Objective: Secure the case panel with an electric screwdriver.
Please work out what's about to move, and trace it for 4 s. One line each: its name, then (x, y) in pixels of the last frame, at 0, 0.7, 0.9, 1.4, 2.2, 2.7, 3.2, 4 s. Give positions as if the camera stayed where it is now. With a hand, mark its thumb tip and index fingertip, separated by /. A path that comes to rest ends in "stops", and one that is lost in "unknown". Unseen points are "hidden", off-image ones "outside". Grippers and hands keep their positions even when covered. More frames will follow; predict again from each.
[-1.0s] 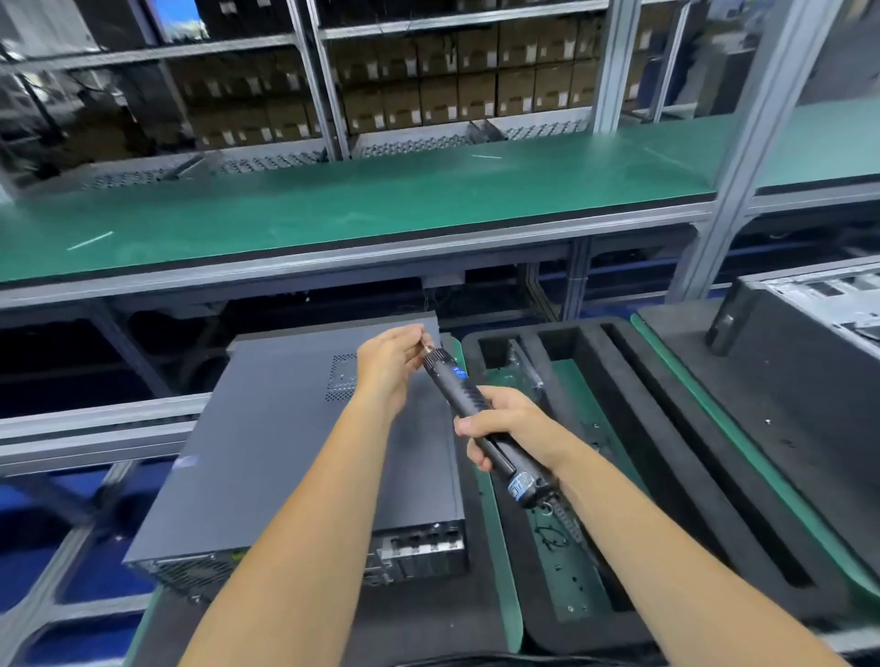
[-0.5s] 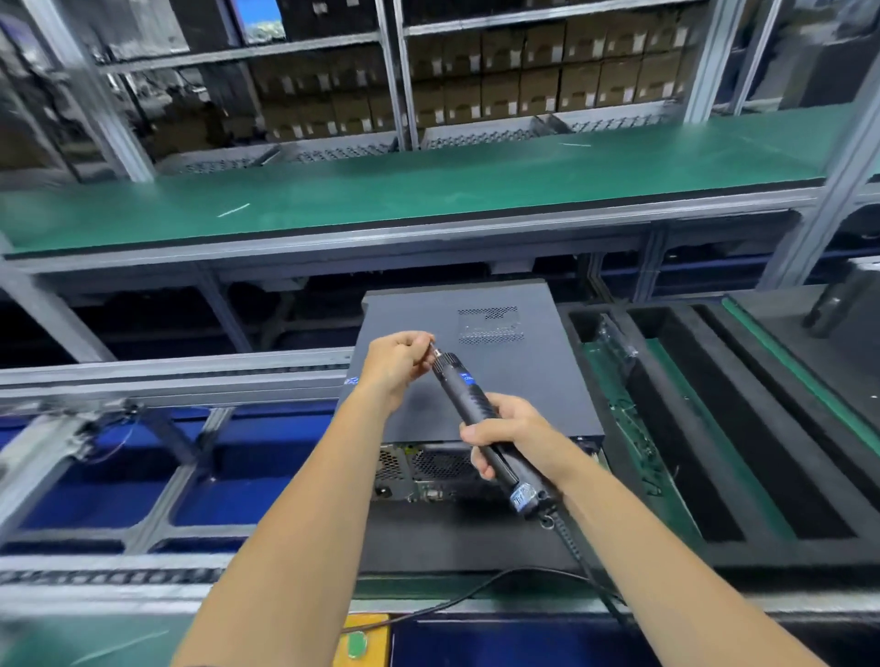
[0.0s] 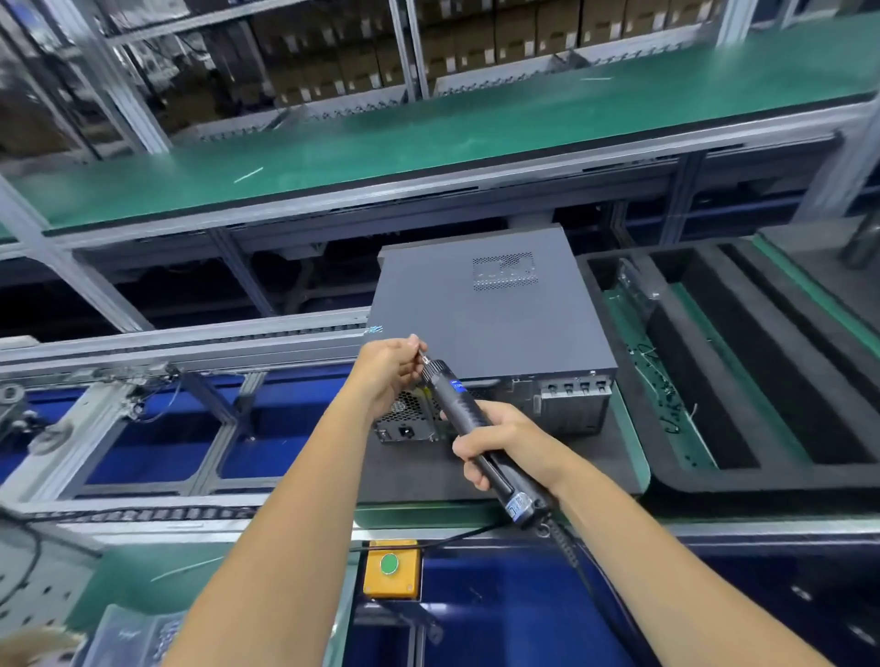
black electric screwdriver: (481, 440) (446, 484) (445, 498) (448, 509) (445, 505) (443, 504) (421, 505) (423, 500)
left hand: (416, 338)/(425, 350) (411, 361)/(421, 372) (411, 379)/(423, 384) (420, 401)/(433, 397) stops
right hand: (451, 449)/(450, 420) (403, 493)/(418, 457) (398, 512)/(417, 467) (407, 523)/(424, 478) (404, 517)/(422, 477) (403, 517)/(420, 474) (384, 512)/(406, 477) (380, 510)/(407, 470)

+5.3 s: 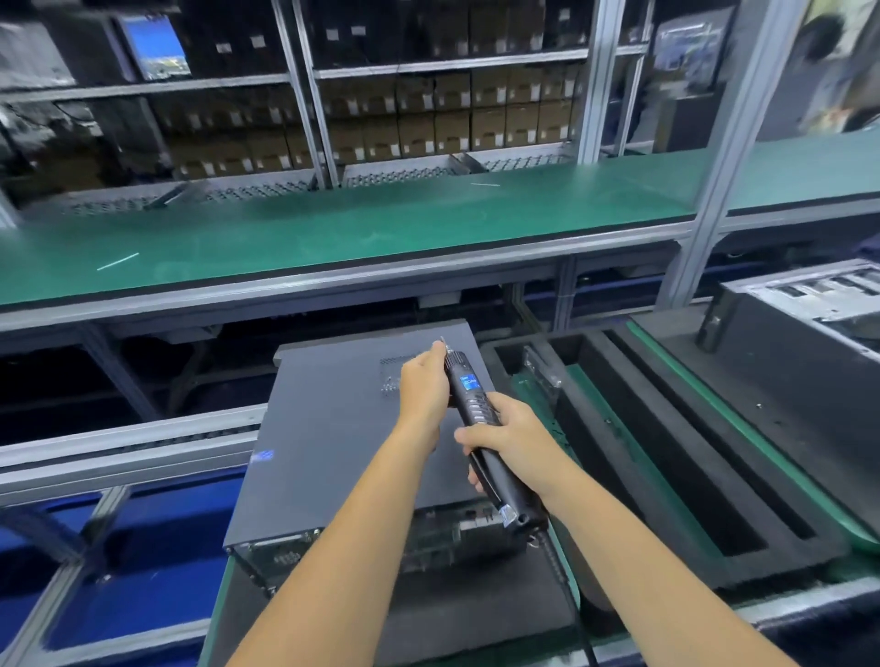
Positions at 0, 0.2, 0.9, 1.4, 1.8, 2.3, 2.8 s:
black electric screwdriver: (488, 441) (472, 397) (518, 367) (514, 442) (512, 447) (510, 440) hidden
left hand: (439, 343)/(453, 366) (432, 310)/(441, 334) (487, 316)/(491, 317) (502, 347)/(502, 357) (502, 346)/(502, 356) (485, 343)/(488, 341) (448, 351)/(456, 350)
right hand: (455, 433)/(459, 414) (440, 389)/(446, 376) (499, 366)/(501, 365) (498, 422)/(495, 421) (492, 423)/(502, 429) (491, 415)/(503, 420) (497, 391)/(500, 387)

